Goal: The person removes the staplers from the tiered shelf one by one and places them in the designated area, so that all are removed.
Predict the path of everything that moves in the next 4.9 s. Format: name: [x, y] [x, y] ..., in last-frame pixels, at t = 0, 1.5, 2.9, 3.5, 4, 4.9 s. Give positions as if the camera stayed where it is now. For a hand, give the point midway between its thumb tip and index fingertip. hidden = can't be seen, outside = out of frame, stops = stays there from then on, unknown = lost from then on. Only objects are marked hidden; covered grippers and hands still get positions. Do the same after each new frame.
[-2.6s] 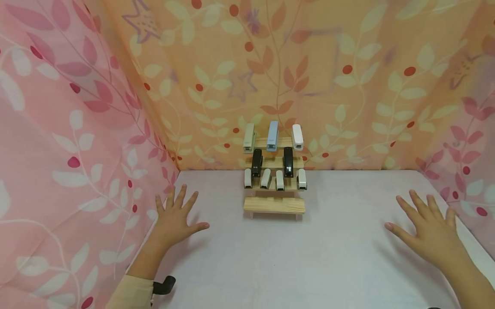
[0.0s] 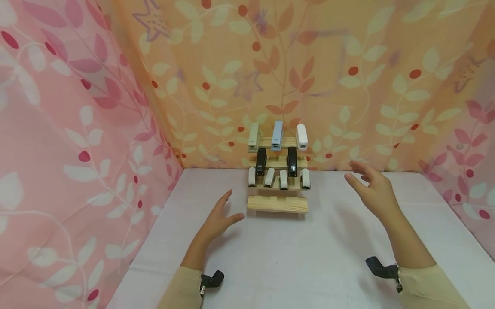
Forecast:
white stapler: [302, 136] [302, 136] [302, 135] [310, 138] [326, 147] [342, 178]
left hand: [236, 203] [250, 202] stops
right hand: [348, 168] [311, 142] [301, 141] [315, 144] [332, 155] [349, 186]

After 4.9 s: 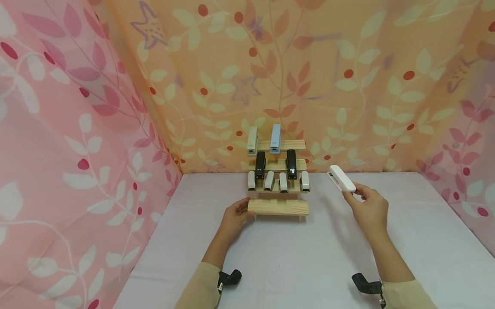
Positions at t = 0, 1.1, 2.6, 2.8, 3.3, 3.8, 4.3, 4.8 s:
white stapler: [341, 179] [339, 195] [334, 200] stops
right hand: [348, 187] [345, 201] [337, 213] [338, 211] [337, 203] [334, 192] [323, 173] [304, 157]

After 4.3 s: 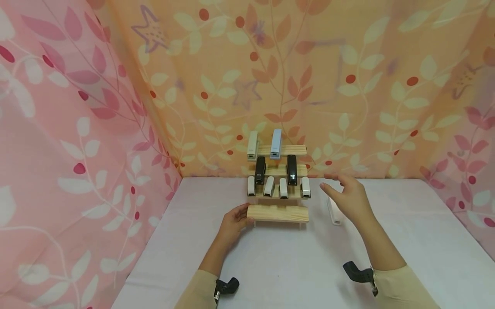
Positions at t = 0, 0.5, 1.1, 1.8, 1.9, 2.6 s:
right hand: [324, 180] [305, 163] [288, 149] [279, 146] [277, 146] [272, 150]

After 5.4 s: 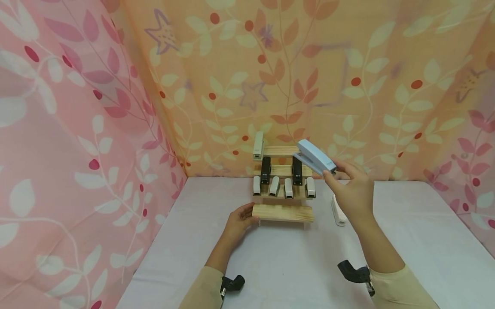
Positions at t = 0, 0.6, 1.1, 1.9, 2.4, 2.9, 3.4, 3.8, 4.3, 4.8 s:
light blue stapler: [316, 158] [344, 176] [355, 181] [366, 188] [364, 197] [362, 201] [360, 205] [359, 208] [359, 208] [356, 212]
right hand: [329, 166] [358, 185] [368, 191] [377, 196] [374, 203] [370, 208] [364, 218] [363, 224] [362, 224] [365, 219]

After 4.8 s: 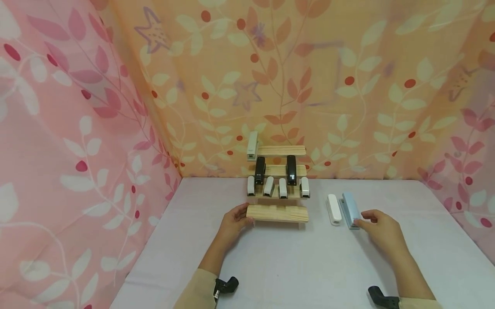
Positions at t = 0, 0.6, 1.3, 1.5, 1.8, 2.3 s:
right hand: [360, 218] [351, 205] [307, 167] [294, 158] [276, 150] [258, 142]

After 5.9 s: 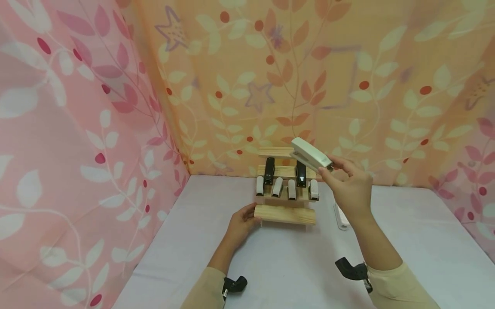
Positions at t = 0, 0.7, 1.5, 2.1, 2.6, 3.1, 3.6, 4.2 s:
pale green stapler: [311, 155] [357, 178] [383, 190] [387, 198] [384, 206] [381, 211] [379, 213] [377, 215]
right hand: [324, 163] [373, 189] [399, 197] [401, 205] [397, 211] [392, 215] [386, 223] [385, 229]

